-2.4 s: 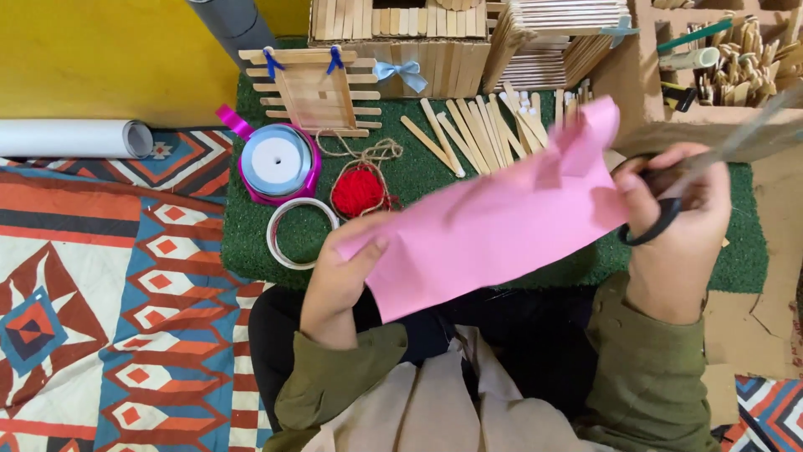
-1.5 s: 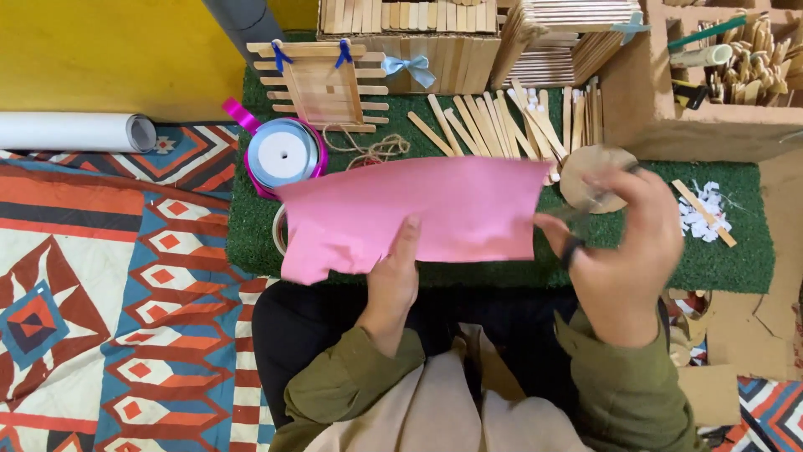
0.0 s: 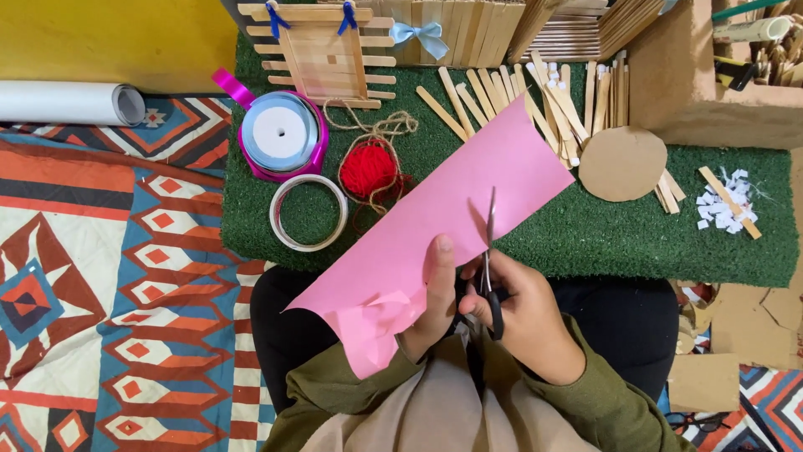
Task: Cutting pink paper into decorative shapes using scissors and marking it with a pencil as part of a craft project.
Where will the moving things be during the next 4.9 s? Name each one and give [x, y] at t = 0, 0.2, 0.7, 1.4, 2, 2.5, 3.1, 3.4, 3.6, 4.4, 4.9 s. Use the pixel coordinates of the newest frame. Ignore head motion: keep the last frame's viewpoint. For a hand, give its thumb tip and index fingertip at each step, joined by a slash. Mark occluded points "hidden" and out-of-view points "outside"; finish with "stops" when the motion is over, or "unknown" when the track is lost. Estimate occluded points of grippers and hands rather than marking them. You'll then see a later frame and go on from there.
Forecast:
pink paper sheet: [433, 226] [432, 231] [440, 238] [443, 243] [444, 247] [441, 242] [437, 240] [438, 238] [441, 236] [431, 234] [427, 234]
black-handled scissors: [486, 270] [487, 269] [490, 263] [502, 266] [509, 268] [509, 264] [516, 263] [515, 263] [519, 261] stops
left hand: [433, 234]/[442, 232] [411, 221]/[418, 220] [401, 223]/[405, 220] [446, 240]/[443, 229] [456, 261]/[450, 242] [452, 263]/[450, 250] [457, 264]/[453, 257] [458, 263]/[458, 260] [462, 268]/[454, 257] [457, 264]/[448, 244] [428, 264]/[441, 238]
right hand: [451, 309]/[466, 282] [454, 307]/[473, 287] [453, 302]/[468, 288] [463, 306]/[487, 293] [471, 309]/[497, 295] [474, 306]/[502, 299] [479, 304]/[508, 297] [476, 307]/[505, 298] [481, 303]/[511, 298] [480, 312]/[501, 298] [487, 298]/[509, 287]

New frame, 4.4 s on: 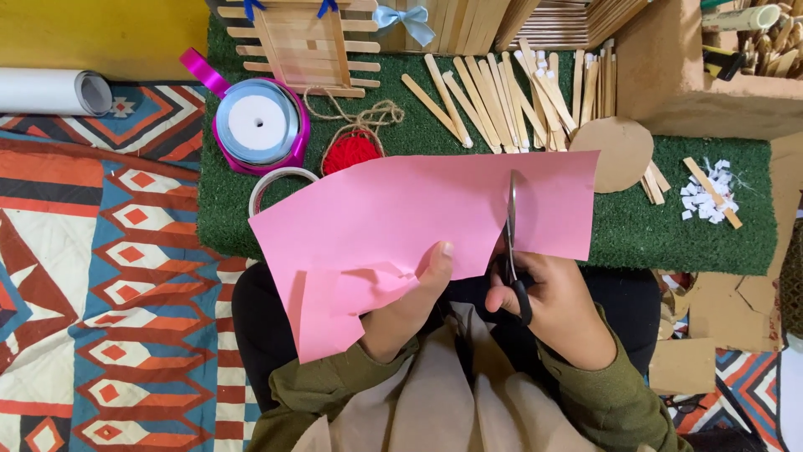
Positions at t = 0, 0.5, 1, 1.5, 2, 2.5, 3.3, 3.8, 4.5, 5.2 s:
pink paper sheet: [420, 223] [416, 223] [398, 224] [361, 224] [380, 209] [398, 204] [396, 212] [386, 238] [394, 241] [379, 226]
black-handled scissors: [509, 251] [514, 247] [500, 257] [518, 286] [502, 264] [503, 260] [510, 260] [505, 258] [510, 252] [512, 270]
left hand: [447, 255]/[438, 233] [417, 255]/[431, 227] [436, 244]/[421, 219] [405, 241]/[400, 228] [437, 241]/[414, 227] [443, 252]/[423, 226] [447, 263]/[426, 227] [448, 267]/[432, 229] [472, 283]/[446, 233] [440, 267]/[417, 253]
right hand: [472, 303]/[493, 288] [478, 289]/[500, 276] [472, 310]/[490, 301] [504, 343]/[510, 312] [475, 318]/[495, 283] [485, 313]/[488, 293] [477, 310]/[505, 287] [482, 321]/[483, 285] [473, 309]/[489, 286] [474, 318]/[508, 287]

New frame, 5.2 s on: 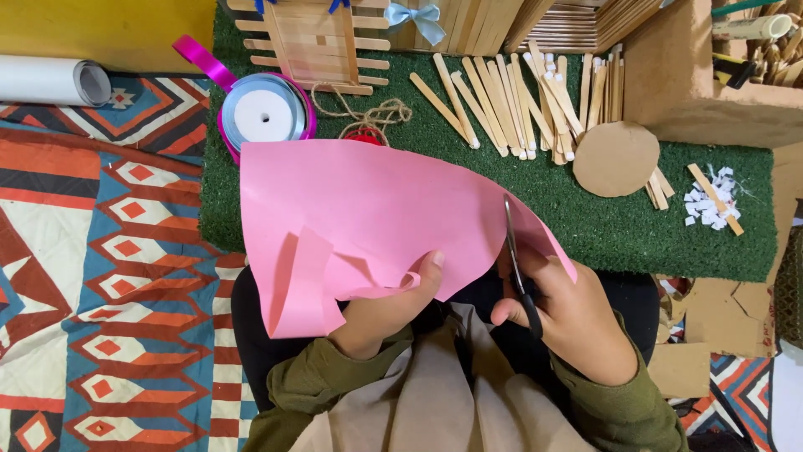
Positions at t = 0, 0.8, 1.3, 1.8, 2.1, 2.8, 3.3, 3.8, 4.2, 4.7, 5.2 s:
pink paper sheet: [383, 223] [379, 220] [383, 218] [384, 218] [384, 218] [382, 219] [382, 200] [348, 174] [367, 181] [371, 191] [371, 182]
black-handled scissors: [517, 269] [519, 269] [520, 281] [521, 276] [522, 277] [523, 275] [520, 263] [515, 290] [546, 276] [538, 296] [530, 299]
left hand: [444, 265]/[419, 252] [444, 263]/[424, 238] [383, 245]/[413, 242] [389, 248]/[415, 238] [389, 247]/[418, 236] [390, 254]/[414, 237] [432, 252]/[421, 216] [387, 223]/[371, 189] [396, 235]/[392, 207] [391, 236]/[384, 199] [399, 234]/[391, 196]
right hand: [479, 316]/[512, 286] [486, 317]/[527, 302] [504, 342]/[505, 297] [495, 334]/[507, 288] [494, 333]/[511, 290] [493, 331]/[515, 290] [497, 323]/[516, 301] [494, 351]/[508, 289] [525, 331]/[526, 279] [525, 353]/[520, 276] [513, 346]/[512, 296]

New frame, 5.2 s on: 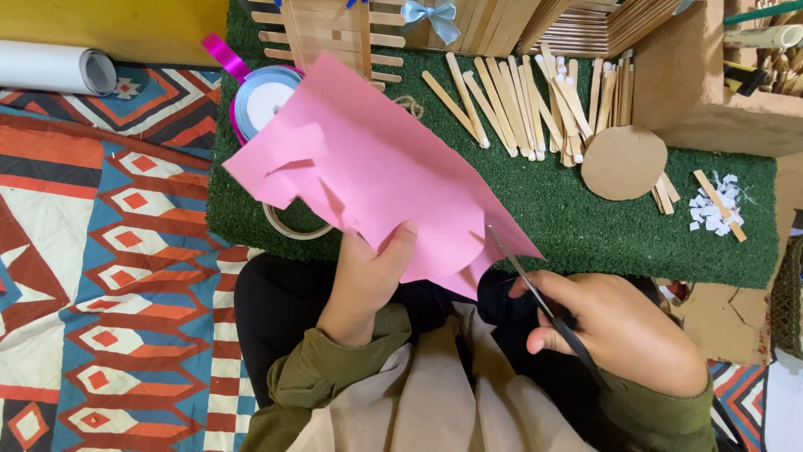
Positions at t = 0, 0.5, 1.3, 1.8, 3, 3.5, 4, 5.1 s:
pink paper sheet: [383, 178] [422, 188] [409, 190] [406, 191] [404, 193] [404, 194] [419, 194] [421, 200]
black-handled scissors: [537, 299] [527, 278] [523, 279] [523, 282] [523, 278] [528, 284] stops
left hand: [408, 230]/[401, 193] [435, 248]/[418, 233] [435, 252]/[436, 233] [435, 253]/[439, 235] [432, 259]/[431, 216] [429, 260]/[426, 217] [430, 262]/[434, 228] [430, 272]/[434, 223]
right hand: [520, 345]/[518, 296] [505, 327]/[527, 301] [497, 326]/[516, 293] [508, 335]/[513, 306] [496, 328]/[527, 293] [503, 335]/[532, 295] [511, 343]/[524, 282] [515, 345]/[531, 303]

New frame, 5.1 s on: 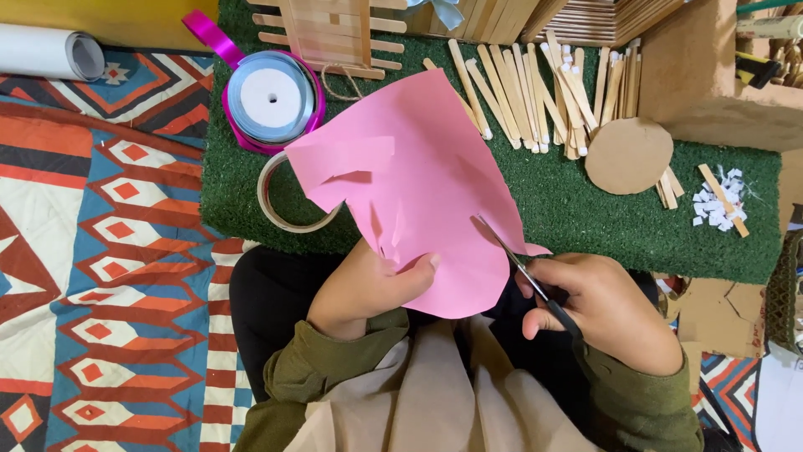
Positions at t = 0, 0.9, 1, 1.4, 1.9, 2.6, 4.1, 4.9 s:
pink paper sheet: [420, 191] [449, 146] [456, 146] [481, 163] [471, 170] [472, 175] [503, 139] [530, 150]
black-handled scissors: [529, 280] [531, 258] [531, 264] [526, 271] [534, 275] [534, 279] [515, 277] [516, 273]
left hand: [429, 266]/[434, 214] [435, 217]/[441, 213] [434, 220]/[437, 222] [435, 231]/[419, 253] [432, 233]/[422, 253] [421, 227]/[418, 253] [422, 208]/[432, 180] [462, 244]/[442, 188]
right hand: [515, 340]/[531, 297] [505, 316]/[519, 282] [515, 324]/[518, 289] [516, 335]/[518, 294] [520, 337]/[534, 295] [520, 337]/[533, 299] [497, 330]/[503, 295] [499, 327]/[500, 293]

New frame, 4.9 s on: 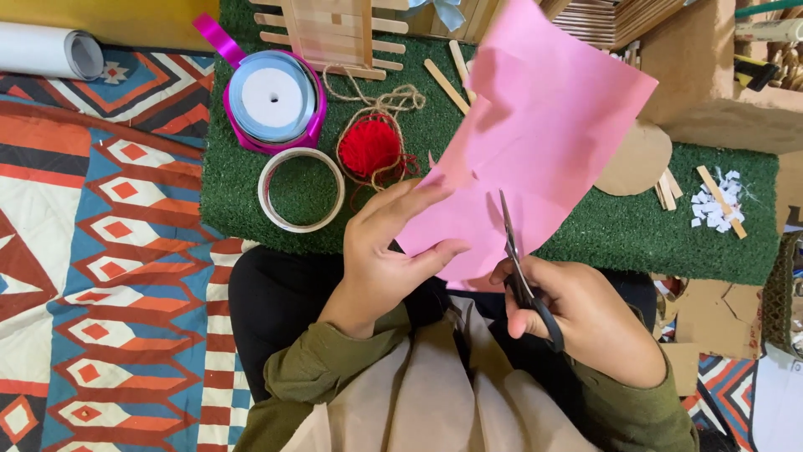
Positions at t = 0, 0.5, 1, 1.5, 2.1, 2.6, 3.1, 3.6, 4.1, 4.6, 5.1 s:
pink paper sheet: [533, 151] [537, 151] [536, 155] [545, 160] [545, 172] [554, 205] [548, 205] [548, 238] [538, 209] [533, 195] [530, 202]
black-handled scissors: [518, 274] [519, 276] [522, 277] [527, 280] [530, 285] [535, 283] [534, 281] [539, 288] [535, 284] [518, 266] [516, 273]
left hand: [464, 244]/[445, 188] [460, 250]/[442, 191] [462, 258]/[440, 198] [458, 264]/[442, 193] [457, 270]/[447, 203] [457, 277]/[455, 207] [452, 278]/[456, 208] [453, 287]/[462, 217] [449, 263]/[452, 192] [441, 219]/[433, 208] [456, 223]/[457, 187]
right hand: [500, 328]/[502, 293] [506, 336]/[518, 316] [503, 338]/[513, 302] [506, 343]/[525, 307] [512, 346]/[530, 305] [521, 349]/[538, 304] [523, 347]/[543, 303] [525, 352]/[546, 313] [520, 343]/[539, 306] [500, 323]/[510, 299] [511, 333]/[499, 307]

